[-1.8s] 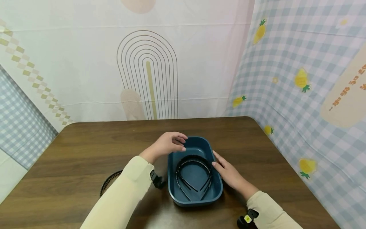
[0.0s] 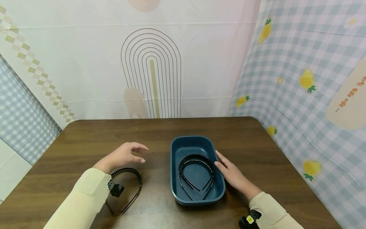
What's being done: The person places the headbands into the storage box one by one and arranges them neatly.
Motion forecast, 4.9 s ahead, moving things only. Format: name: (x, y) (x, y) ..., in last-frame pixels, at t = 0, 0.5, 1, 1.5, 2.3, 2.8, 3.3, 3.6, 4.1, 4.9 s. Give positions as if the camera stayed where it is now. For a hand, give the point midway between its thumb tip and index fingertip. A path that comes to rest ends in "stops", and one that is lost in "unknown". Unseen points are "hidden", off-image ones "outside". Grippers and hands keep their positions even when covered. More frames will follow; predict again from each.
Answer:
black toothed headband: (126, 170) (126, 170) (126, 170) (128, 170) (130, 169) (133, 162) (137, 152) (139, 145) (150, 139) (170, 133)
left hand: (148, 155) (138, 161) (130, 168) (125, 172) (125, 171) (128, 166) (131, 157) (133, 150) (143, 143) (164, 138)

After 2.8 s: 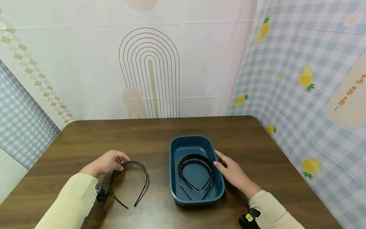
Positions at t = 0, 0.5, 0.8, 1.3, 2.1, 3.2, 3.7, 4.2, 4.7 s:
black toothed headband: (131, 163) (135, 152) (138, 145) (148, 139) (169, 133) (192, 138) (195, 143) (196, 149) (196, 154)
left hand: (127, 166) (130, 157) (132, 151) (141, 143) (163, 138) (185, 142) (191, 146) (194, 152) (194, 155)

